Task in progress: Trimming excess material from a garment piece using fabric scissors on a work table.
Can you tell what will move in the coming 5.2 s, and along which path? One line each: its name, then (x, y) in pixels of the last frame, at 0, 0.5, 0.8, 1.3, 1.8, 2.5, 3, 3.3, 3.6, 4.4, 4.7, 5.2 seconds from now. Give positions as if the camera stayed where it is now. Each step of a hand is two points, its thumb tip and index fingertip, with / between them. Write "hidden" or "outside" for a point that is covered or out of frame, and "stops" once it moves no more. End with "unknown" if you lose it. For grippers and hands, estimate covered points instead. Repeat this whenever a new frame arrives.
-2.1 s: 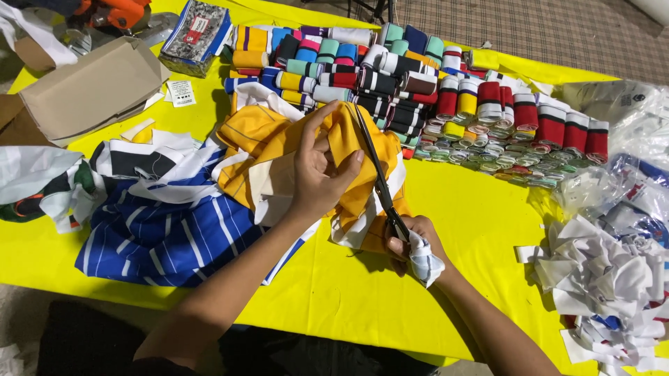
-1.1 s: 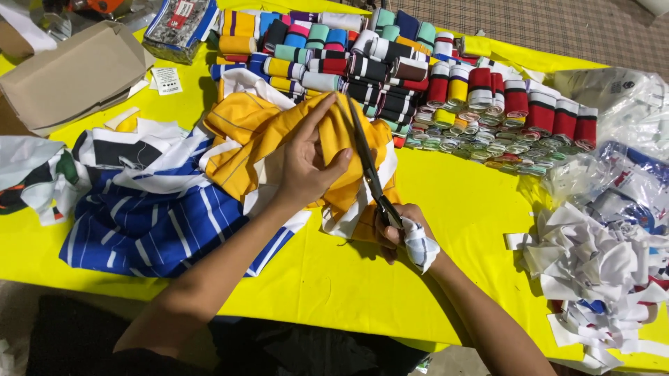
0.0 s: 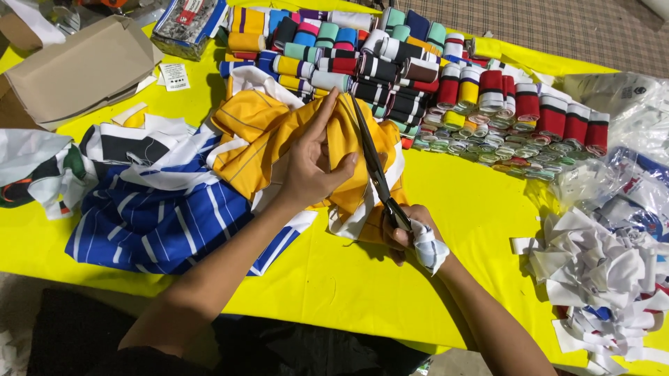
left hand: (360, 161)/(333, 88) (360, 165)/(335, 91) (361, 164)/(336, 90) (359, 164)/(335, 90) (336, 127)/(323, 89) (343, 134)/(321, 85) (327, 127)/(300, 84) (343, 133)/(318, 83) (348, 143)/(318, 83) (358, 152)/(330, 89) (355, 152)/(326, 86) (357, 151)/(326, 85)

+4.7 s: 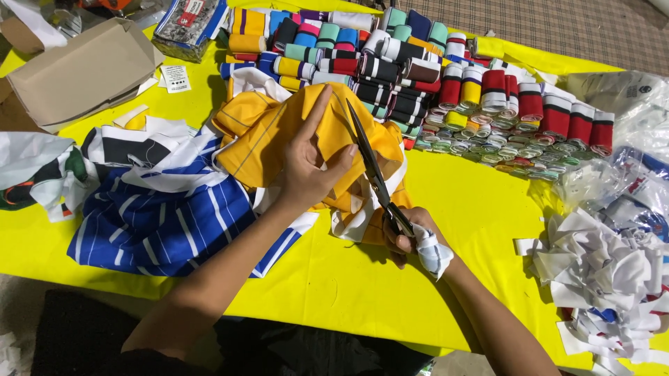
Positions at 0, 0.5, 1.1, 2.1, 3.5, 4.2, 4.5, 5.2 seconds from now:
left hand: (356, 153)/(327, 87) (359, 152)/(327, 85) (359, 155)/(330, 87) (361, 154)/(330, 86) (363, 160)/(332, 88) (364, 163)/(333, 88) (364, 163)/(335, 87) (341, 135)/(314, 85)

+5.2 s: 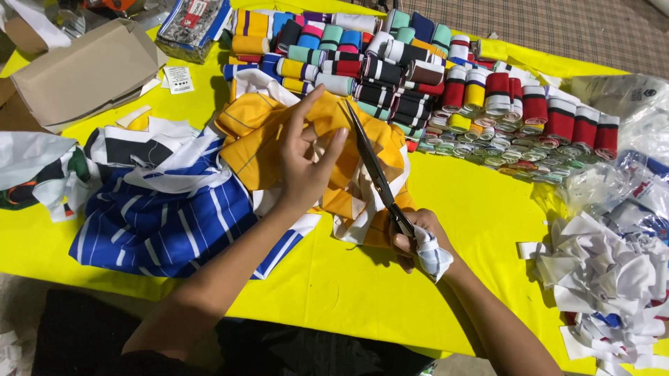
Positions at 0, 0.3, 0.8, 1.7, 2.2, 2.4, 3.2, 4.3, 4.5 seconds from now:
left hand: (345, 137)/(318, 87) (352, 141)/(324, 84) (361, 149)/(329, 84) (364, 155)/(334, 85) (365, 166)/(337, 94) (364, 161)/(335, 88) (349, 139)/(320, 87) (358, 160)/(342, 89) (351, 144)/(331, 82)
right hand: (393, 243)/(391, 243) (391, 241)/(389, 242) (387, 239)/(387, 237) (385, 238)/(385, 237) (385, 236)/(386, 235) (385, 236)/(386, 235) (384, 235)/(385, 235) (402, 244)/(404, 252) (401, 245)/(409, 254)

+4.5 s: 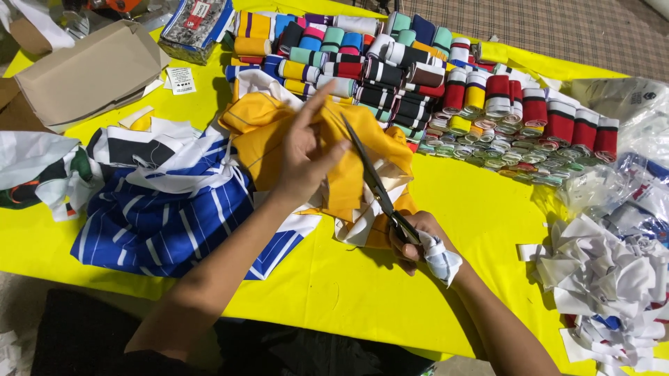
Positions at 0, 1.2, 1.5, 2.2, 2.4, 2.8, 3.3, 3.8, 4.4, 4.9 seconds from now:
large black fabric scissors with cloth-wrapped handle: (379, 190) (431, 167) (450, 161) (462, 163) (455, 158) (448, 163) (435, 169) (436, 168) (423, 171) (430, 169)
yellow garment piece with white trim: (317, 157) (324, 159) (331, 160) (370, 162) (379, 178) (368, 185) (364, 184) (338, 150) (362, 178) (365, 186)
left hand: (351, 147)/(332, 86) (364, 153)/(355, 131) (321, 135)/(300, 104) (385, 238)/(432, 211) (399, 204)/(413, 158) (345, 145)/(328, 89) (321, 179)/(321, 161) (278, 27)/(296, 10) (360, 228)/(376, 193) (349, 195)/(332, 165)
right hand: (400, 247)/(409, 256) (397, 206)/(402, 217) (410, 210)/(413, 211) (450, 232)/(447, 237) (422, 211)/(426, 221) (414, 219)/(430, 236) (407, 216)/(414, 228) (395, 215)/(402, 220) (390, 217)/(399, 219) (395, 205)/(405, 223)

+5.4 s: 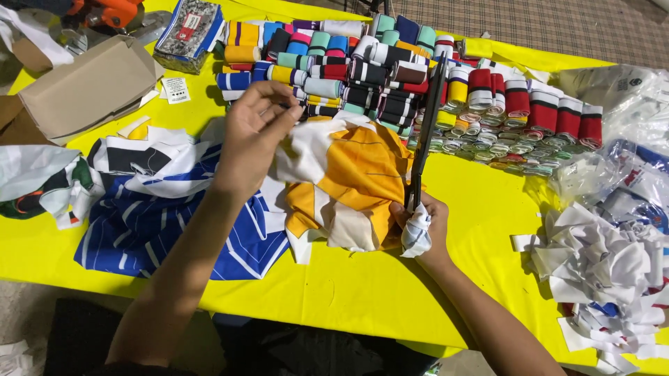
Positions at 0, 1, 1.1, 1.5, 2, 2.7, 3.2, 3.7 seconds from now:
large black fabric scissors with cloth-wrapped handle: (419, 164) (416, 163) (419, 167) (414, 172) (398, 177) (381, 179) (369, 185) (367, 185)
yellow garment piece with white trim: (350, 182) (335, 162) (334, 163) (331, 156) (335, 156) (336, 161) (332, 164) (330, 162)
left hand: (296, 111)/(289, 93) (339, 178)/(338, 173) (367, 240)/(331, 271) (377, 214)/(356, 161) (334, 139)/(321, 105) (329, 135)/(334, 138) (311, 110)/(312, 87) (308, 111)/(302, 79)
right hand: (385, 198)/(398, 213) (381, 212)/(388, 203) (380, 212)/(387, 207) (376, 219)/(382, 220) (372, 226)/(370, 220) (390, 226)/(374, 225) (392, 232)/(387, 249) (395, 236)/(385, 245)

